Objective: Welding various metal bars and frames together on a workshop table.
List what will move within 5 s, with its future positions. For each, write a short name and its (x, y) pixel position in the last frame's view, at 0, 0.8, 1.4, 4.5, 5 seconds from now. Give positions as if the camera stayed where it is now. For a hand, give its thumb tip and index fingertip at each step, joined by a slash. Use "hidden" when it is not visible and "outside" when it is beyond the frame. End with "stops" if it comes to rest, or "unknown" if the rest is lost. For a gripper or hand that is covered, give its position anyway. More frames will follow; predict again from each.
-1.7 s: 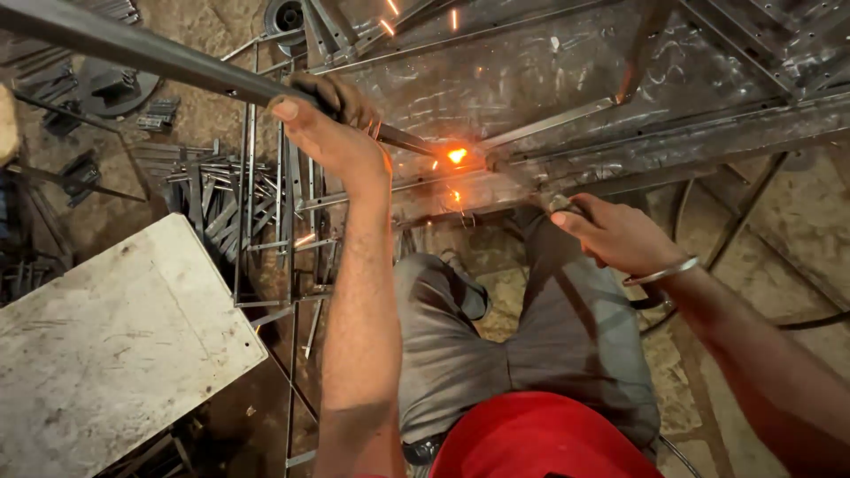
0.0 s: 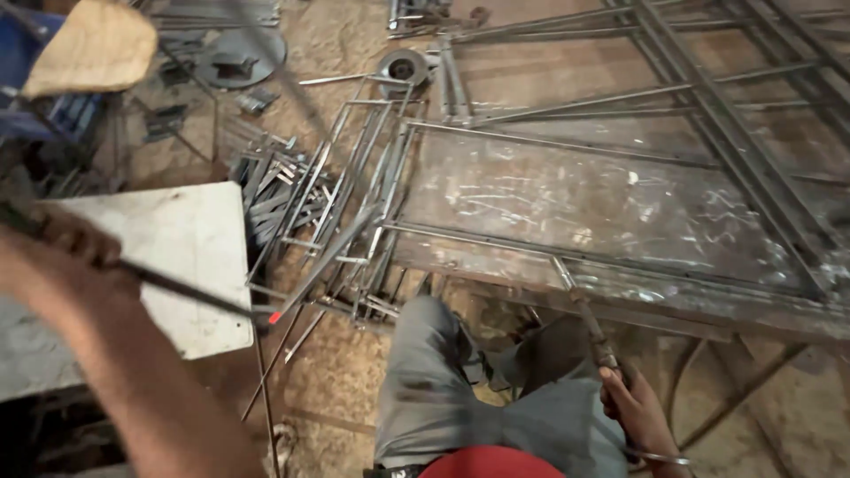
rectangular metal tube frame: (199, 252) (318, 339) (369, 180) stops
MIG welding torch: (600, 348) (596, 339) (599, 345) (591, 378) (620, 393)
left hand: (18, 221)/(61, 227) (297, 400)/(289, 430) (255, 127)/(239, 127) unknown
right hand: (604, 370)/(606, 379) (604, 371)/(605, 370) (606, 378)/(608, 357) (588, 413)/(614, 392) (618, 420)/(632, 401)

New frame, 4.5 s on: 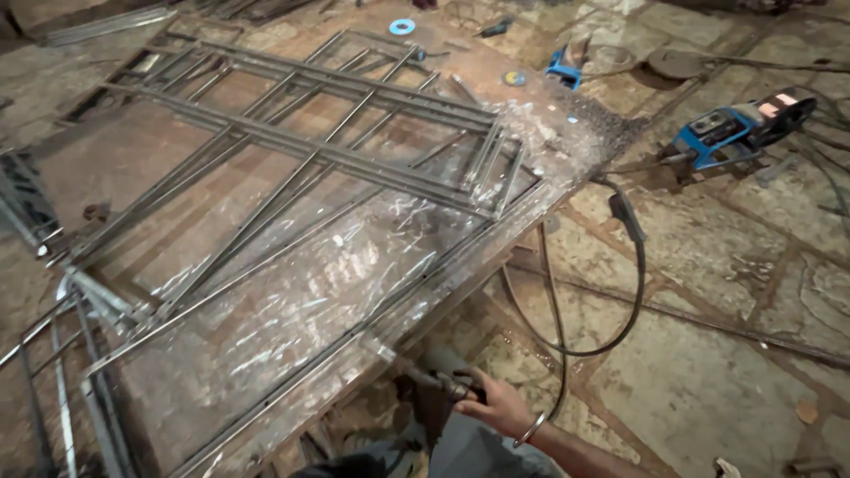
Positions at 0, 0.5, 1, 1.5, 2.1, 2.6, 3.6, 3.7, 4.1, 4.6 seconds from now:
MIG welding torch: (438, 381) (463, 369) (443, 360) (427, 368) (432, 367) (418, 367) (417, 357) (427, 350) (524, 318) (553, 278)
rectangular metal tube frame: (316, 119) (316, 119) (316, 119) (316, 119) (348, 115) (329, 132) (286, 188) (301, 185) (317, 172) (310, 173)
right hand: (457, 408)/(460, 372) (479, 388)/(477, 362) (457, 382)/(466, 359) (423, 397)/(437, 358) (421, 393)/(436, 355) (418, 394)/(431, 358) (418, 380)/(432, 346) (428, 372)/(443, 336) (525, 345)/(525, 343) (552, 290)/(548, 303)

